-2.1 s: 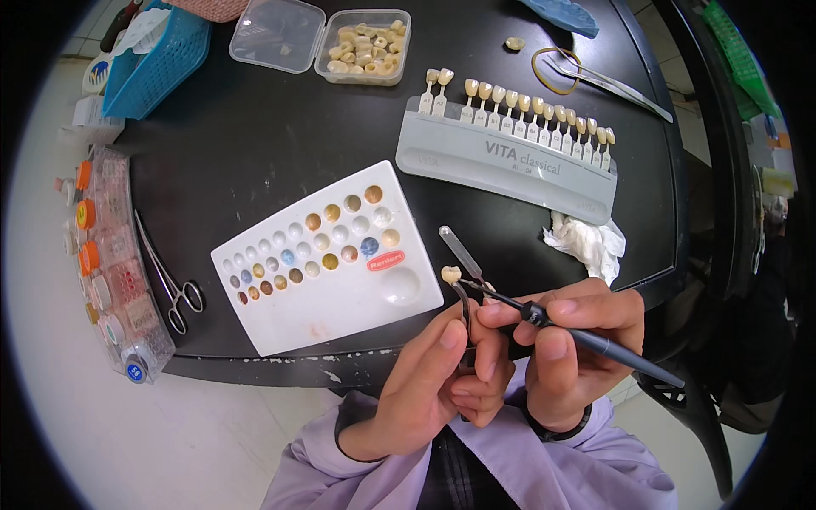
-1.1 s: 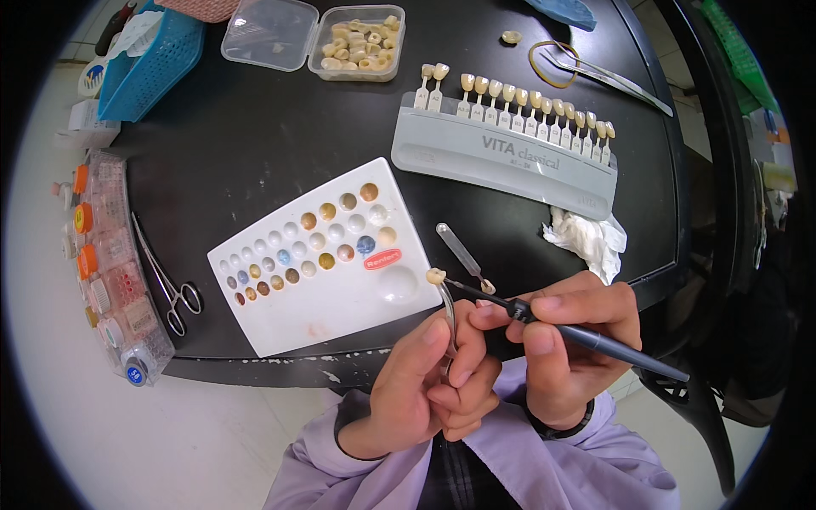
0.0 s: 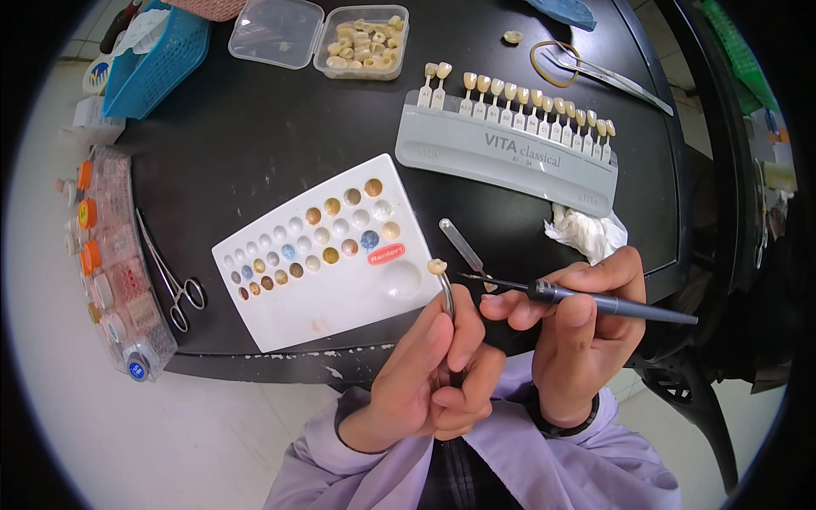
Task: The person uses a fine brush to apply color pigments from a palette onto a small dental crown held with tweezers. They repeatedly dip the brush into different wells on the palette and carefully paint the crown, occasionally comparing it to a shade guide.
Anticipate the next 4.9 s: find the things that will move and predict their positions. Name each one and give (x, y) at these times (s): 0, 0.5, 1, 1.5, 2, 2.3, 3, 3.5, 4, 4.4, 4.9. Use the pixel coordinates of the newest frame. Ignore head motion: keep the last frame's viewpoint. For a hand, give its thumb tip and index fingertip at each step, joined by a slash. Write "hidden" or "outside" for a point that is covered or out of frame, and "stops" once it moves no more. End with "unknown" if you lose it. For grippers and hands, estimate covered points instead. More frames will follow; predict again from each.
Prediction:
fine brush with dark blue handle: (580, 298) (582, 293) (448, 268) (422, 289) (434, 230) (432, 351) (418, 342) (417, 340) (438, 344) (430, 340) (426, 336)
curved metal tweezers: (450, 324) (458, 331) (352, 379) (358, 369) (349, 359) (346, 351) (339, 346) (335, 346) (339, 344) (347, 336) (347, 335)
small ivory dental crown: (437, 266) (455, 273) (349, 333) (363, 333) (353, 319) (348, 302) (338, 294) (332, 295) (335, 292) stops
left hand: (423, 304)/(451, 360) (427, 312)/(440, 380) (319, 374)/(362, 425) (318, 361)/(357, 420) (310, 348)/(354, 410) (310, 339)/(351, 399) (309, 332)/(340, 391) (304, 334)/(336, 392) (309, 332)/(347, 389) (321, 337)/(379, 370) (324, 338)/(381, 369)
right hand: (568, 301)/(574, 281) (599, 281)/(585, 271) (403, 272)/(390, 231) (382, 290)/(362, 254) (405, 256)/(421, 218) (407, 364)/(441, 332) (397, 356)/(396, 330) (396, 356)/(397, 326) (419, 356)/(435, 322) (415, 356)/(445, 311) (410, 354)/(431, 310)

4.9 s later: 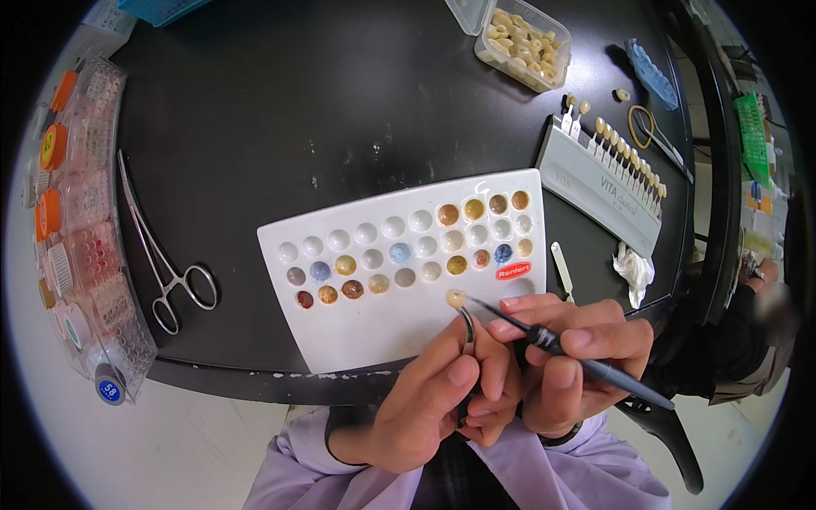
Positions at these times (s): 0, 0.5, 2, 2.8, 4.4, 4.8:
fine brush with dark blue handle: (569, 352) (573, 360) (562, 363) (568, 369) (560, 385) (572, 384)
curved metal tweezers: (468, 353) (470, 355) (451, 357) (443, 364) (410, 375) (420, 373)
small ivory dental crown: (455, 297) (459, 300) (446, 294) (446, 301) (420, 329) (431, 326)
left hand: (458, 360)/(492, 385) (458, 361)/(493, 386) (416, 338)/(444, 411) (409, 339)/(431, 421) (387, 346)/(379, 416) (393, 342)/(386, 420)
right hand: (539, 368)/(583, 330) (551, 383)/(577, 341) (508, 366)/(553, 342) (530, 370)/(571, 340) (521, 388)/(556, 365) (529, 391)/(562, 365)

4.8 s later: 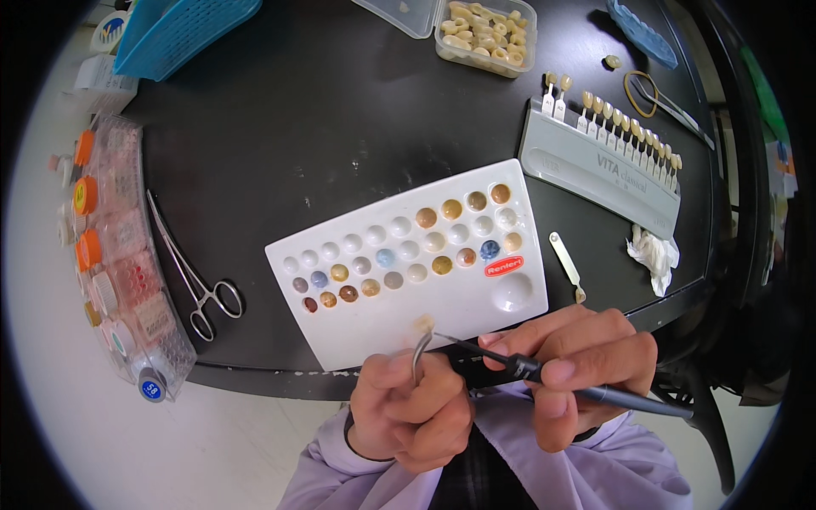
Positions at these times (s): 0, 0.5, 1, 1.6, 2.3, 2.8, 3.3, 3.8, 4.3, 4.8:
fine brush with dark blue handle: (562, 381) (564, 358) (568, 354) (577, 342) (579, 340) (577, 337) (574, 348) (585, 351) (601, 367) (593, 392)
curved metal tweezers: (416, 368) (430, 358) (454, 342) (459, 341) (473, 345) (476, 346) (477, 345) (483, 347) (488, 354) (489, 357)
small ivory dental crown: (425, 324) (434, 306) (449, 287) (451, 285) (452, 283) (455, 280) (457, 281) (469, 287) (489, 294) (501, 299)
left hand: (384, 339)/(387, 413) (395, 335)/(407, 409) (419, 331)/(449, 396) (427, 335)/(463, 390) (441, 341)/(487, 380) (448, 340)/(493, 372) (450, 339)/(502, 369) (461, 339)/(513, 364) (479, 350)/(514, 374) (484, 360)/(519, 368)
right hand: (519, 388)/(546, 361) (530, 372)/(560, 337) (530, 359)/(555, 332) (535, 356)/(568, 327) (538, 353)/(572, 324) (541, 348)/(576, 322) (541, 351)/(576, 322) (557, 359)/(591, 326) (593, 390)/(611, 349) (573, 412)/(608, 371)

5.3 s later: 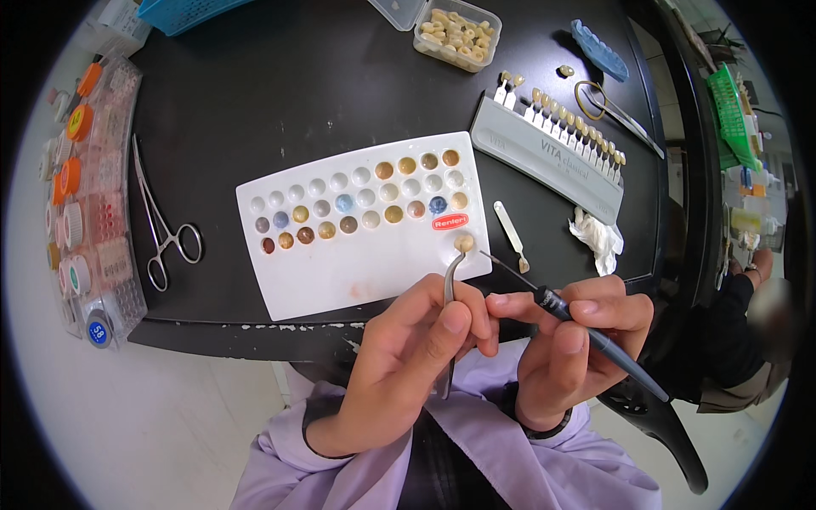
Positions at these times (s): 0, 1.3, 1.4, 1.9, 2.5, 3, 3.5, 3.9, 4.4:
fine brush with dark blue handle: (578, 324) (662, 254) (664, 260) (680, 297) (638, 339) (644, 254) (588, 218) (586, 212) (586, 205)
curved metal tweezers: (449, 312) (509, 337) (503, 335) (517, 334) (507, 373) (470, 354) (468, 358) (462, 351) (460, 353)
small ivory dental crown: (465, 242) (530, 293) (521, 291) (529, 291) (495, 312) (445, 307) (454, 337) (448, 331) (442, 328)
left hand: (451, 309)/(479, 324) (525, 346)/(522, 325) (517, 345)/(516, 325) (516, 351)/(524, 351) (516, 362)/(520, 361) (476, 352)/(479, 358) (478, 365)/(470, 365) (472, 356)/(460, 365) (471, 356)/(462, 357)
right hand: (550, 324)/(585, 299) (651, 236)/(643, 244) (655, 240)/(645, 248) (677, 279)/(669, 267) (629, 323)/(630, 308) (616, 242)/(614, 217) (522, 200)/(542, 183) (529, 191)/(537, 167) (527, 199)/(541, 174)

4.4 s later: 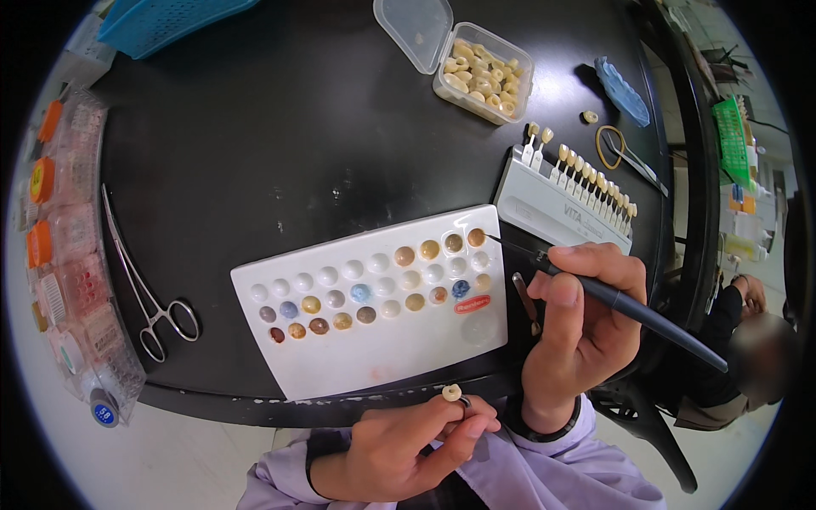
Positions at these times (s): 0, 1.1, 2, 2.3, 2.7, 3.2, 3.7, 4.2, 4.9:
fine brush with dark blue handle: (604, 293) (576, 384) (578, 381) (576, 379) (576, 378) (574, 377) (575, 377) (572, 377) (571, 384)
curved metal tweezers: (469, 416) (471, 405) (472, 399) (472, 400) (471, 400) (471, 399) (468, 397) stops
small ivory dental crown: (451, 393) (449, 367) (453, 371) (452, 372) (452, 372) (453, 370) (449, 369) (439, 372) (436, 370)
left hand: (480, 419)/(470, 419) (477, 404)/(472, 408) (481, 404)/(475, 406) (480, 403)/(477, 405) (483, 403)/(476, 407) (482, 402)/(475, 406) (479, 402)/(470, 407) (476, 403)/(465, 410) (473, 403)/(461, 411)
right hand: (546, 280)/(564, 257) (578, 395)/(578, 366) (562, 395)/(568, 364) (560, 394)/(568, 363) (563, 391)/(565, 361) (560, 395)/(561, 364) (565, 393)/(561, 363) (552, 392)/(555, 364) (566, 409)/(556, 368)

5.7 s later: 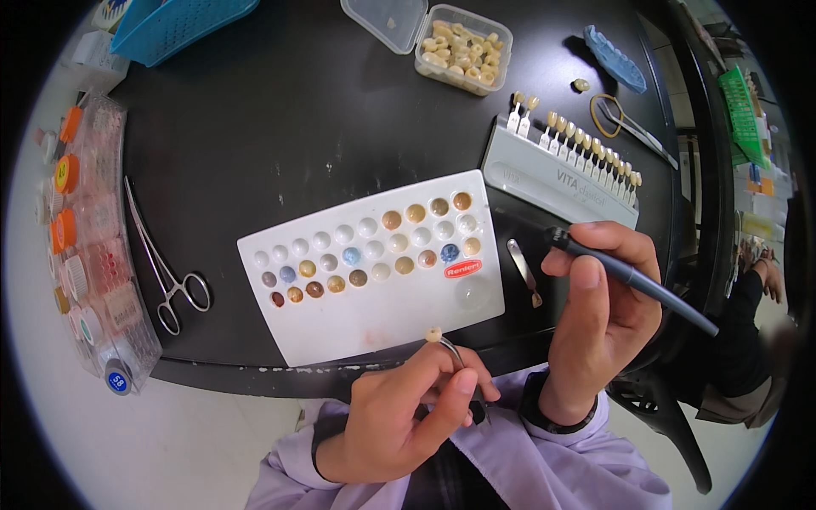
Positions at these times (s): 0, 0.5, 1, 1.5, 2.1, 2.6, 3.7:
fine brush with dark blue handle: (616, 268) (600, 265) (624, 280) (568, 342) (567, 337) stops
curved metal tweezers: (463, 370) (464, 375) (460, 376) (456, 379) (454, 380) (455, 380) (448, 380)
left hand: (465, 370)/(467, 382) (465, 378)/(468, 386) (462, 379)/(468, 391) (457, 379)/(469, 391) (452, 378)/(466, 392) (455, 379)/(472, 390) (453, 379)/(459, 400)
right hand: (579, 256)/(587, 231) (527, 248)/(545, 221) (585, 263)/(599, 238) (548, 361)/(557, 321) (524, 353)/(538, 320) (525, 354)/(545, 320) (533, 346)/(548, 314)

